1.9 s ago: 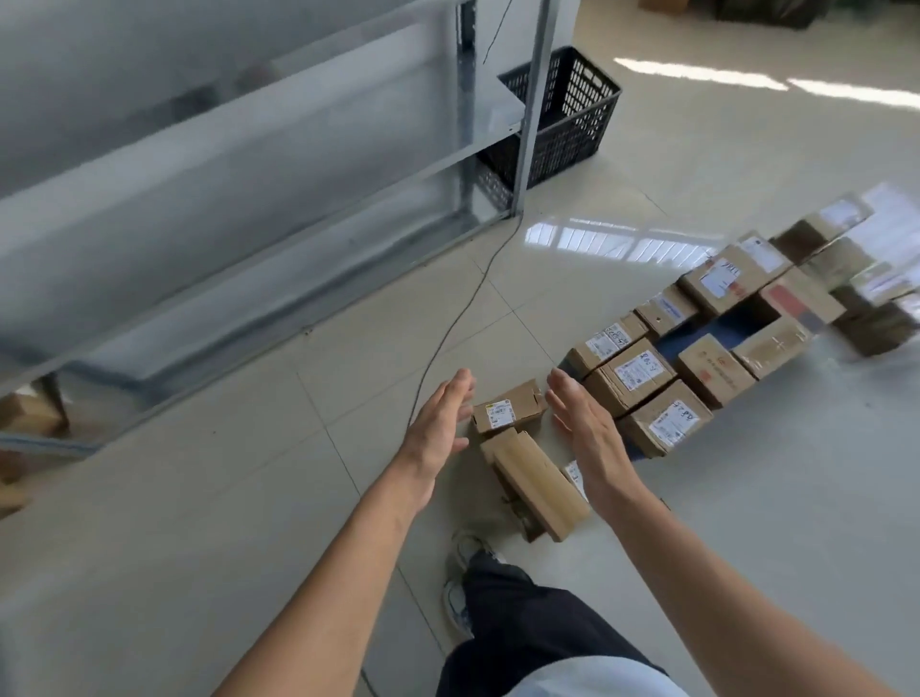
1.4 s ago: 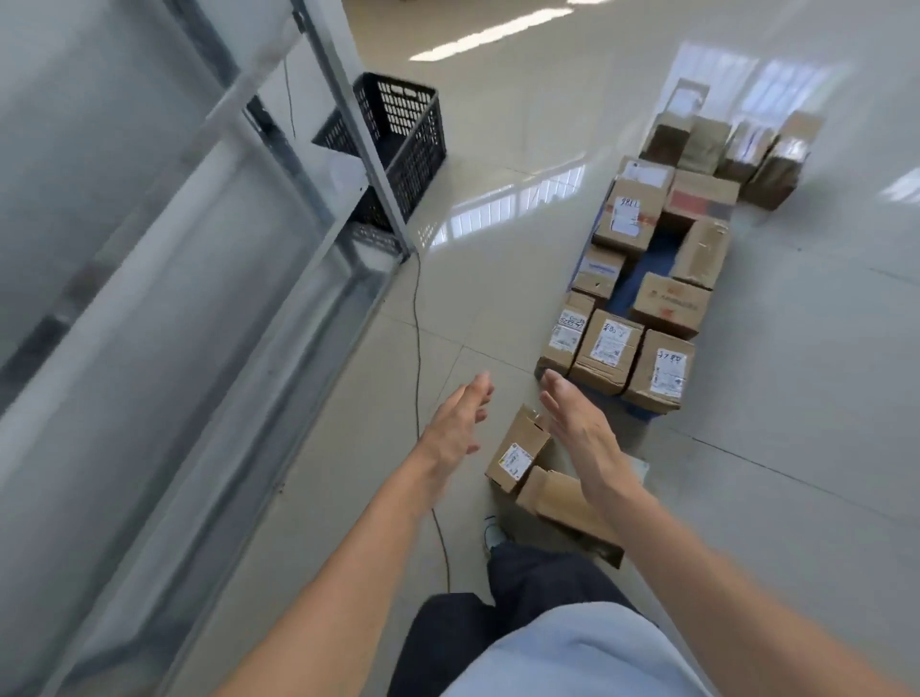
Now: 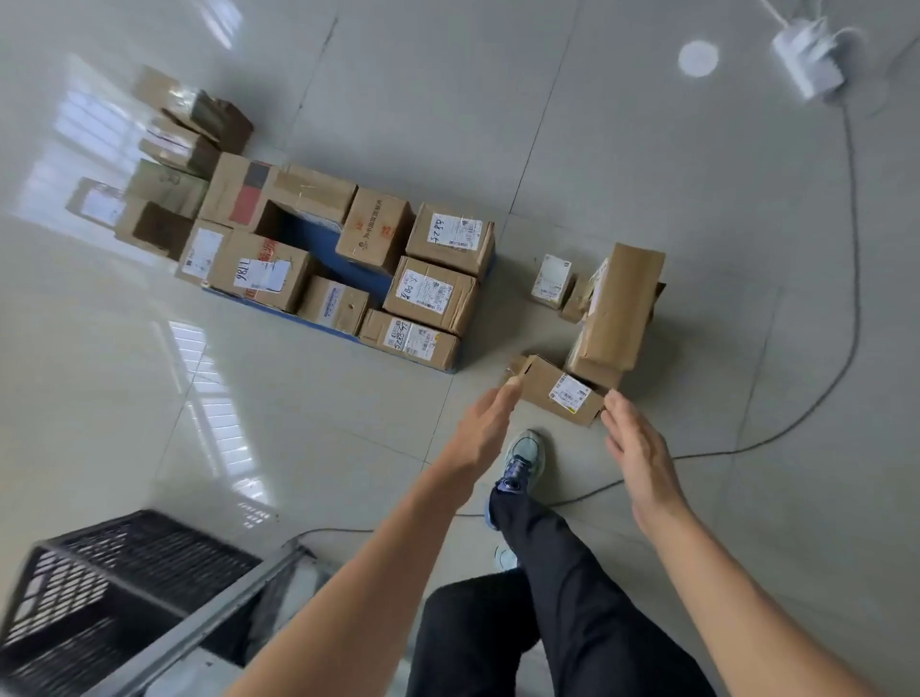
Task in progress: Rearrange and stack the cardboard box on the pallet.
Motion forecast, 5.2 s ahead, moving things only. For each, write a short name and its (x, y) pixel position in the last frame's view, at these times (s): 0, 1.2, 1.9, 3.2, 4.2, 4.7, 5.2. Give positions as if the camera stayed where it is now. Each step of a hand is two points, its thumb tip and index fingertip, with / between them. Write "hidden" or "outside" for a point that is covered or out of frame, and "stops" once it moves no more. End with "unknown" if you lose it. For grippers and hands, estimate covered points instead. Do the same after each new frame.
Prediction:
narrow cardboard box with white and yellow label: (558, 391) (560, 387) (441, 349) (415, 335) (416, 338) (407, 338) (407, 338)
left hand: (516, 375)/(521, 396) (536, 355)/(529, 359) (394, 323)/(399, 329) (372, 315)/(375, 323) (373, 317)/(375, 325) (389, 304)/(398, 304) (494, 358)/(493, 362)
right hand: (616, 401)/(607, 388) (596, 398)/(602, 407) (480, 357)/(490, 352) (448, 347)/(442, 348) (447, 349)/(444, 351) (472, 352)/(471, 355) (536, 380)/(533, 381)

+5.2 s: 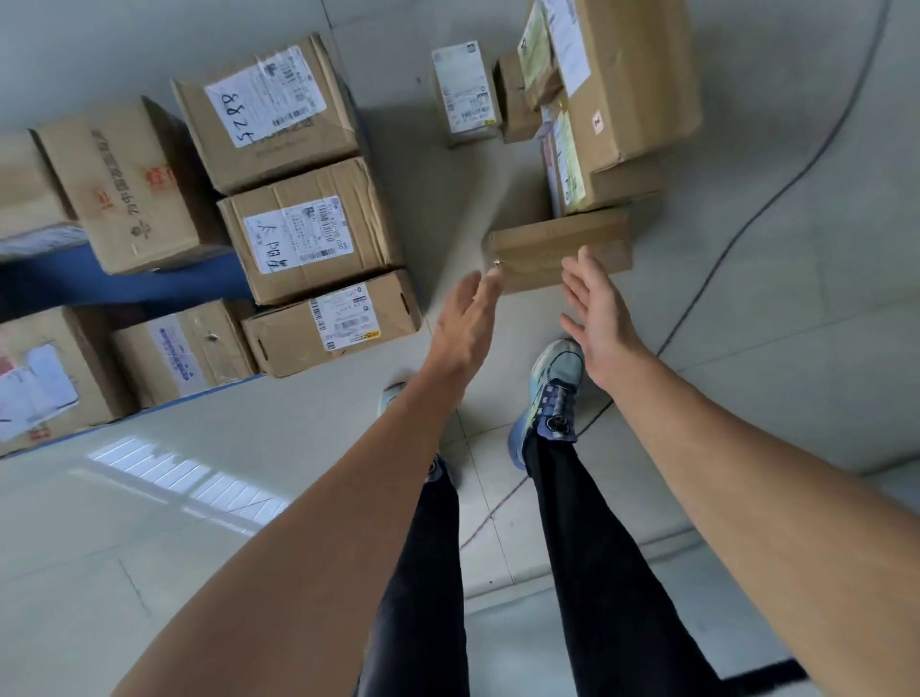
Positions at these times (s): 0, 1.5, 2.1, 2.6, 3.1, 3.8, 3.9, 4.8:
brown cardboard box with purple scribble: (558, 249) (568, 256) (399, 225) (58, 332) (85, 359) (99, 356) (107, 353) (131, 353)
left hand: (501, 265)/(491, 271) (481, 225)/(464, 256) (195, 249)/(250, 254) outside outside outside/(1, 398) outside/(19, 390) outside/(52, 387)
right hand: (580, 252)/(562, 257) (697, 244)/(662, 256) (564, 234)/(550, 232) (146, 320)/(224, 293) (183, 341)/(218, 347) (192, 338)/(219, 344) (193, 338)/(221, 345) (212, 344)/(240, 341)

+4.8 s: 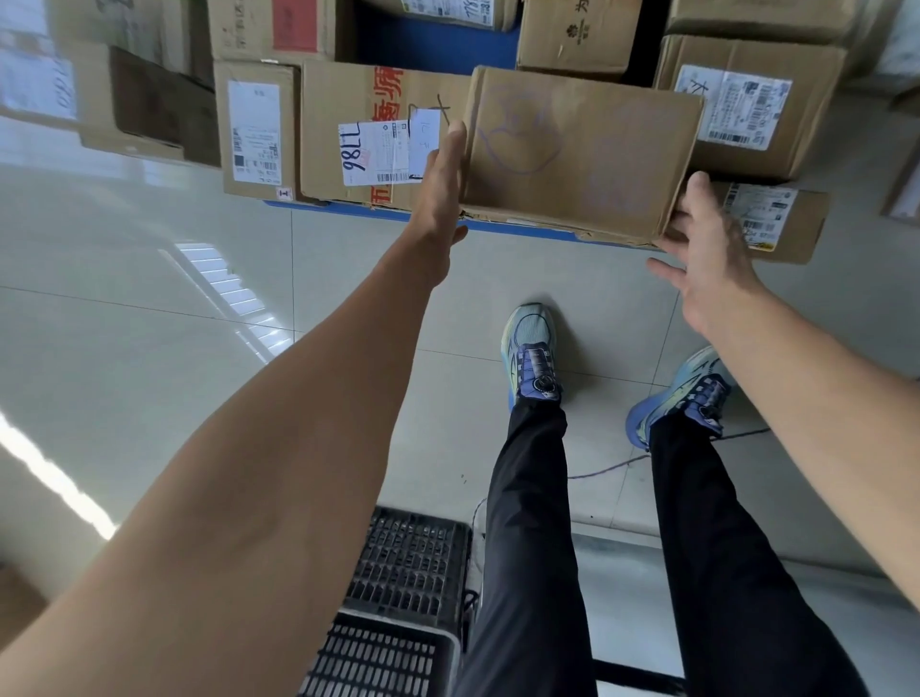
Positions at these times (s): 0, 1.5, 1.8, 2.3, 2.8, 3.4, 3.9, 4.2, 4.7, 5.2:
left hand: (459, 132)/(463, 153) (661, 147)/(650, 163) (674, 155)/(650, 178) (712, 134)/(697, 168) outside outside outside outside outside outside
right hand: (694, 177)/(664, 190) (875, 197)/(837, 213) (860, 196)/(810, 216) (911, 192)/(868, 205) outside outside outside outside outside outside

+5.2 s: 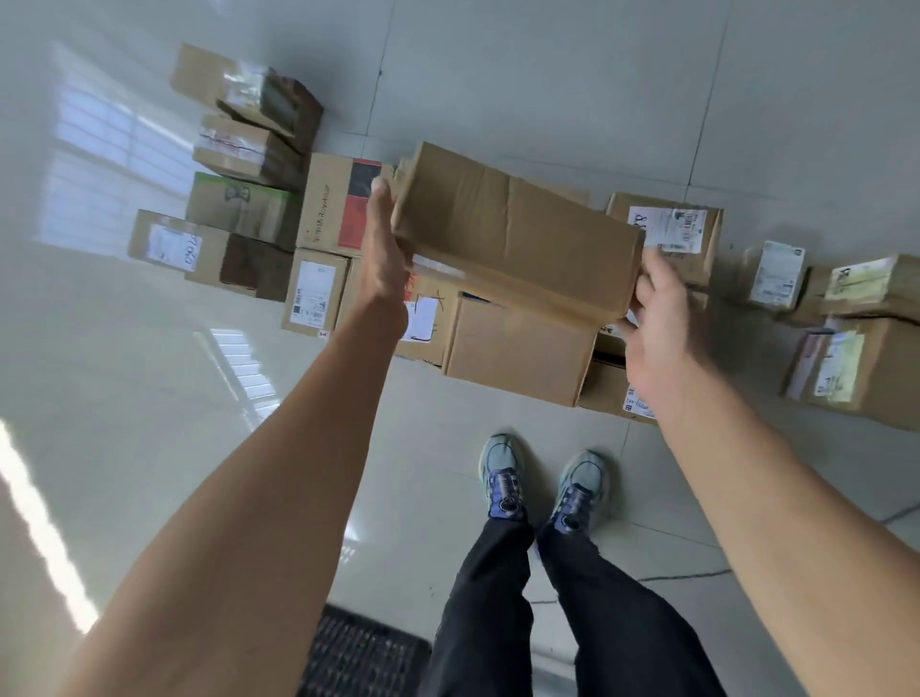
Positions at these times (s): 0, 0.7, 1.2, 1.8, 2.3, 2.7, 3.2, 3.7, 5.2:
large long taped cardboard box: (517, 233) (345, 300) (362, 307) (370, 315) (370, 317) (372, 320) (325, 315) stops
left hand: (384, 182)/(400, 195) (228, 269)/(268, 277) (263, 284)/(304, 293) (279, 297)/(307, 308) (283, 298)/(309, 312) (285, 299)/(302, 309) (228, 305)/(260, 308) (111, 303)/(159, 307) (137, 239)/(171, 252)
right hand: (644, 250)/(618, 250) (421, 288)/(415, 296) (429, 295)/(443, 291) (428, 303)/(449, 295) (430, 306)/(441, 302) (431, 312)/(453, 300) (376, 291)/(398, 276) (208, 289)/(216, 274) (165, 209)/(192, 226)

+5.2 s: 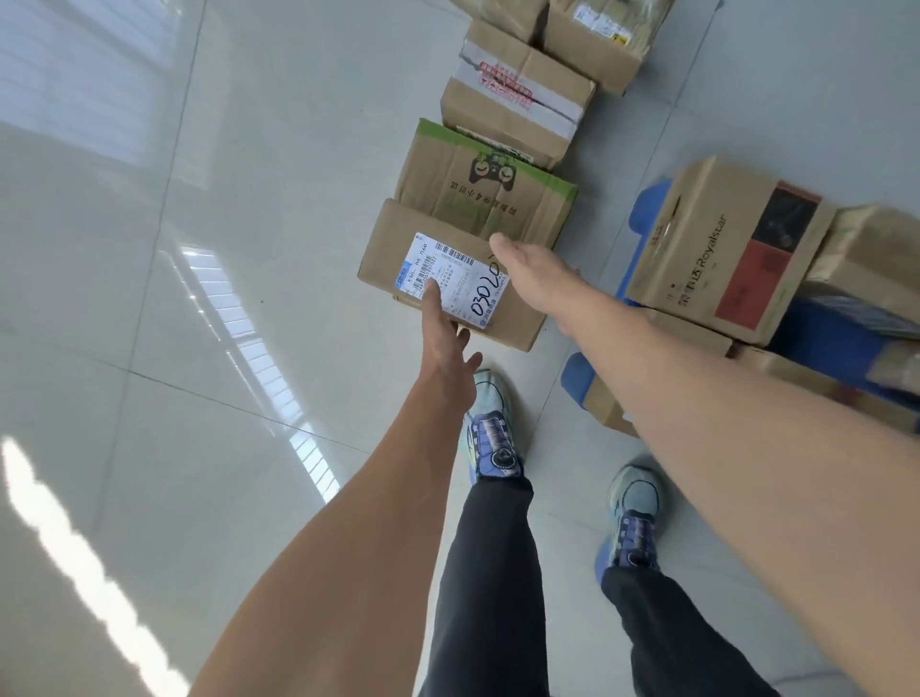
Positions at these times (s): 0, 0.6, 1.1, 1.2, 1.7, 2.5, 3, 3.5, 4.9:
cardboard box with label marked 030202: (453, 276) (645, 306) (736, 363) (728, 365) (715, 354) (714, 357) (716, 357) (703, 365) (703, 365)
left hand: (435, 280)/(449, 289) (603, 313)/(676, 330) (700, 352)/(765, 399) (698, 355)/(719, 372) (659, 354)/(648, 359) (676, 359)/(662, 357) (665, 369)/(660, 367) (697, 359)/(655, 349) unknown
right hand: (500, 233)/(497, 252) (712, 345)/(679, 354) (806, 385)/(764, 401) (786, 382)/(750, 404) (773, 370)/(745, 380) (783, 371)/(772, 351) (769, 380)/(762, 363) (874, 401)/(833, 404) unknown

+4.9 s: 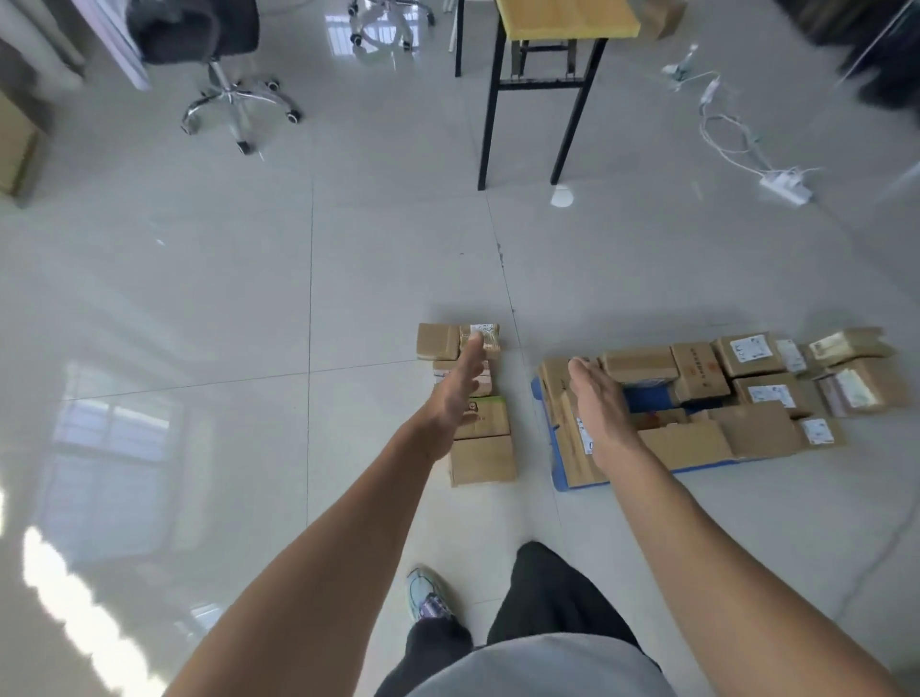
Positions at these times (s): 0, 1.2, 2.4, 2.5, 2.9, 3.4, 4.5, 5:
small plain cardboard box: (437, 341) (437, 341) (437, 341) (437, 341) (437, 341) (431, 343) (456, 355) (547, 360)
left hand: (474, 336)/(488, 350) (500, 140)/(501, 181) (554, 268)/(534, 285) (551, 283)/(530, 296) (514, 316)/(503, 318) (454, 344)/(448, 346) (488, 343)/(478, 341) (579, 341)/(567, 336)
right hand: (573, 363)/(573, 356) (530, 216)/(533, 232) (503, 289)/(499, 303) (499, 297)/(494, 309) (469, 313)/(466, 321) (426, 331)/(417, 339) (457, 340)/(453, 342) (556, 355)/(556, 371)

